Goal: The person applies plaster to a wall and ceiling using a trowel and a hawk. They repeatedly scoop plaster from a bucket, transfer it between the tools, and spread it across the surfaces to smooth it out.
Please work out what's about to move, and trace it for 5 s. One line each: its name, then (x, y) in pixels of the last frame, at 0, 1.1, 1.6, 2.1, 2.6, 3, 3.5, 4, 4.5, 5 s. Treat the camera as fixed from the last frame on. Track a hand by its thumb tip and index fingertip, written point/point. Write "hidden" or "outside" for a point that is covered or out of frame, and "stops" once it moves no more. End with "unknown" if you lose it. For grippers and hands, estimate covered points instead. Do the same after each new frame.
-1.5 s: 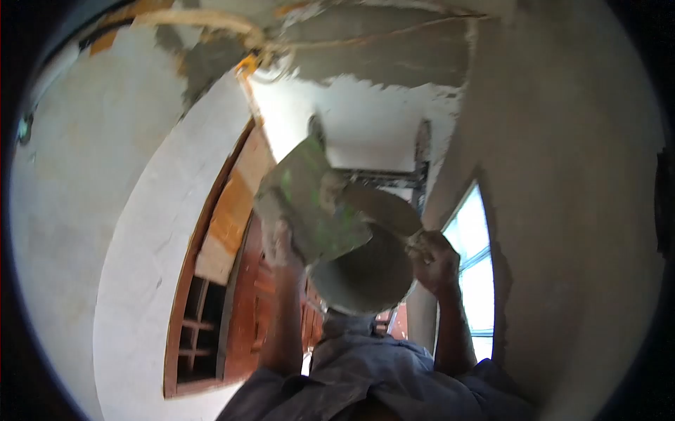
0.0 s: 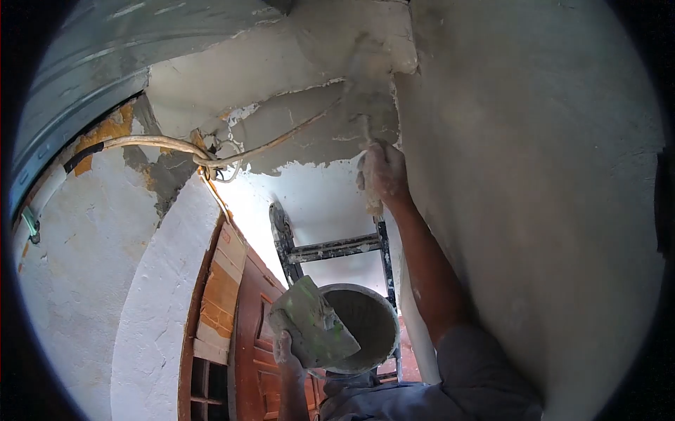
pointed steel trowel: (365, 89) (304, 106) (298, 294) (293, 268) (300, 257) (386, 98) (370, 108) (300, 92) (317, 70) (311, 62)
green plastering hawk: (313, 323) (310, 321) (228, 318) (239, 311) (222, 301) (287, 318) (297, 328) (304, 325) stops
left hand: (283, 335)/(283, 322) (275, 331)/(284, 316) (194, 320)/(210, 303) (209, 319)/(223, 302) (204, 327)/(196, 302) (252, 338)/(254, 316) (263, 344)/(264, 325) (267, 337)/(270, 320) (267, 341)/(272, 324) (266, 342)/(273, 326)
right hand: (371, 143)/(361, 150) (338, 147)/(333, 167) (337, 292)/(343, 301) (326, 288)/(323, 278) (339, 269)/(338, 257) (386, 158)/(383, 163) (378, 155)/(374, 170) (334, 131)/(332, 147) (343, 107)/(348, 124) (340, 98)/(345, 117)

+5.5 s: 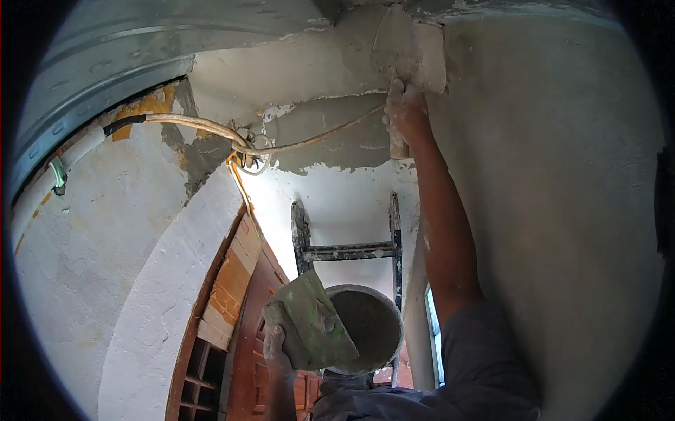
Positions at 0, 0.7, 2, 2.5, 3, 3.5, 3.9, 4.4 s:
pointed steel trowel: (397, 51) (331, 94) (425, 80) (399, 80) (378, 87) (298, 273) (285, 238) (420, 112)
green plastering hawk: (310, 322) (325, 321) (302, 338) (314, 333) (304, 329) (242, 297) (210, 263) (282, 294)
left hand: (276, 329)/(284, 315) (292, 326)/(299, 315) (270, 347)/(280, 334) (280, 339)/(289, 327) (270, 334)/(279, 322) (209, 297)/(224, 283) (185, 285)/(188, 267) (250, 314)/(249, 290)
right hand: (389, 85)/(391, 97) (354, 120)/(364, 132) (424, 116)/(415, 129) (399, 116)/(398, 127) (383, 127)/(384, 141) (343, 274)/(346, 282) (332, 251)/(330, 237) (412, 169)/(404, 176)

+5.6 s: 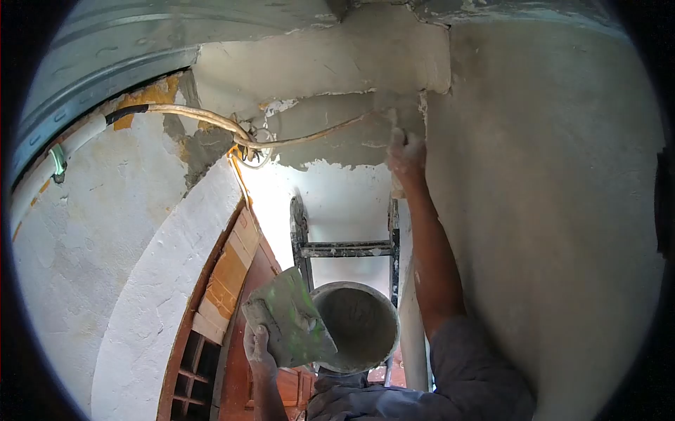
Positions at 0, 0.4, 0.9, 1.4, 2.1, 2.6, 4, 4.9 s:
pointed steel trowel: (394, 89) (427, 80) (392, 69) (359, 77) (389, 69) (379, 55) (281, 260) (372, 138)
green plastering hawk: (289, 319) (286, 323) (296, 322) (297, 326) (294, 333) (294, 328) (280, 305) (275, 292)
left hand: (259, 328)/(260, 312) (256, 331)/(261, 318) (267, 328)/(268, 313) (267, 331)/(270, 318) (263, 338)/(268, 326) (263, 334)/(270, 322) (242, 296)/(257, 285) (251, 321)/(241, 288)
right hand: (393, 131)/(390, 142) (419, 120)/(418, 131) (393, 104)/(400, 119) (374, 114)/(381, 125) (388, 106)/(391, 122) (378, 90)/(380, 106) (332, 271)/(336, 284) (385, 209)/(390, 199)

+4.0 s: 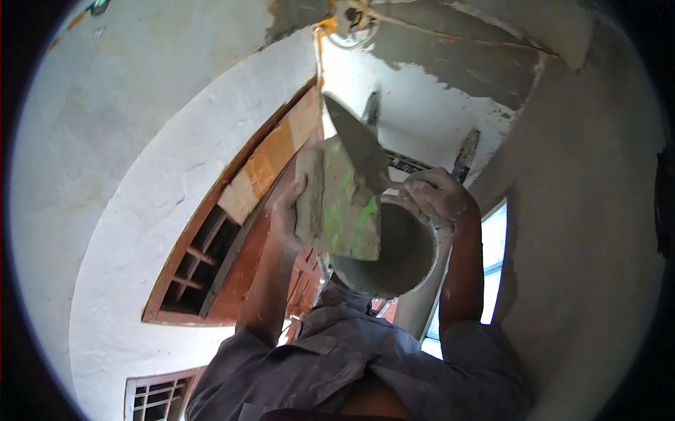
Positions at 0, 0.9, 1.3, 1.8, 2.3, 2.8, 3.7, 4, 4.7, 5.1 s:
pointed steel trowel: (361, 149) (511, 68) (559, 53) (553, 35) (564, 37) (529, 13) (575, 47) outside outside outside
green plastering hawk: (337, 200) (353, 183) (339, 215) (349, 219) (349, 222) (351, 225) (340, 232) (341, 237) (344, 236) (330, 237)
left hand: (299, 177)/(318, 169) (315, 212)/(308, 167) (310, 230)/(308, 209) (323, 227)/(321, 208) (323, 229)/(320, 207) (326, 227)/(323, 210) (313, 234)/(314, 220) (313, 238)/(315, 223) (316, 234)/(319, 222) (302, 237)/(306, 226)
right hand: (415, 183)/(411, 197) (498, 142)/(505, 136) (548, 88)/(535, 99) (540, 68)/(528, 71) (548, 64)/(538, 78) (522, 48)/(520, 60) (562, 78)/(547, 89) (506, 36)/(501, 54) (482, 39)/(481, 59) (517, 33)/(511, 52)

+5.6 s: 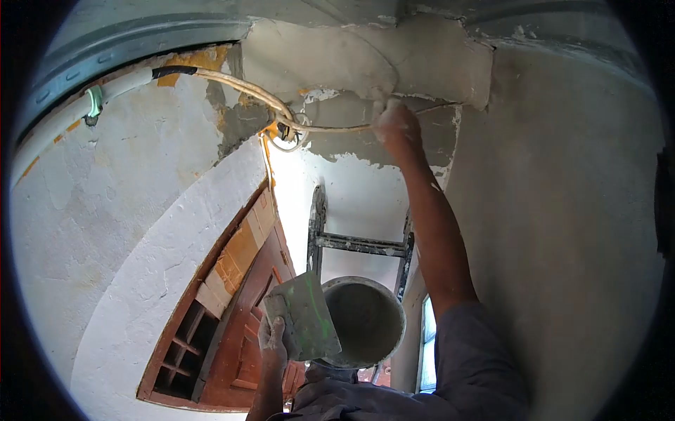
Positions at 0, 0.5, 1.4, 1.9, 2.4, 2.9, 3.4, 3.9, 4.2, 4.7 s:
pointed steel trowel: (369, 69) (361, 74) (381, 62) (444, 66) (437, 73) (346, 90) (354, 77) (365, 64) (307, 87) (453, 124)
green plastering hawk: (302, 318) (294, 314) (293, 318) (289, 320) (293, 319) (298, 311) (288, 309) (280, 311) (298, 302) (335, 322)
left hand: (278, 320)/(280, 308) (271, 316)/(274, 307) (272, 321)/(274, 311) (266, 323)/(269, 316) (269, 323)/(271, 314) (271, 312)/(277, 303) (263, 310)/(269, 301) (255, 311)/(261, 302) (273, 301)/(281, 296) (312, 315)/(320, 312)
right hand: (381, 103)/(390, 116) (374, 107)/(387, 116) (395, 87)/(407, 94) (440, 92)/(432, 109) (438, 109)/(432, 123) (373, 117)/(381, 131) (370, 98)/(383, 106) (377, 89)/(393, 94) (328, 99)/(347, 103) (451, 181)/(449, 191)

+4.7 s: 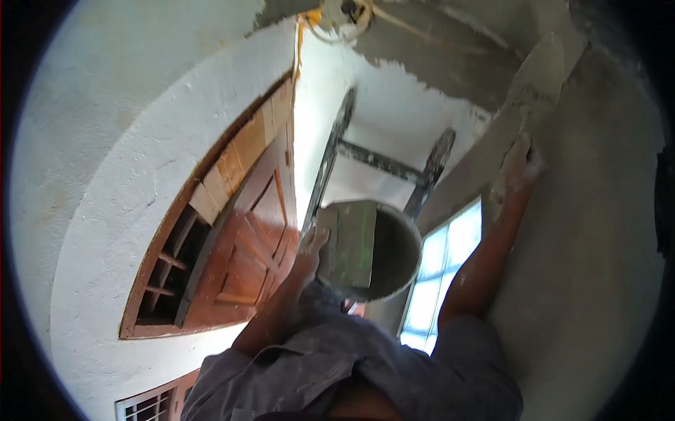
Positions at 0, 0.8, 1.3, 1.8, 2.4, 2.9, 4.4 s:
pointed steel trowel: (538, 84) (428, 148) (423, 158) (437, 157) (441, 144) (441, 142) (473, 68)
green plastering hawk: (346, 244) (311, 219) (320, 206) (298, 221) (288, 237) (317, 205) (336, 153)
left hand: (324, 232)/(330, 229) (283, 216)/(293, 210) (296, 200)/(306, 195) (268, 220)/(280, 212) (254, 239)/(267, 227) (284, 202)/(299, 193) (304, 150)/(312, 140)
right hand: (518, 135)/(509, 144) (414, 182)/(410, 187) (408, 186)/(408, 190) (426, 189)/(429, 186) (433, 169)/(437, 166) (434, 170)/(438, 165) (479, 115)/(489, 108)

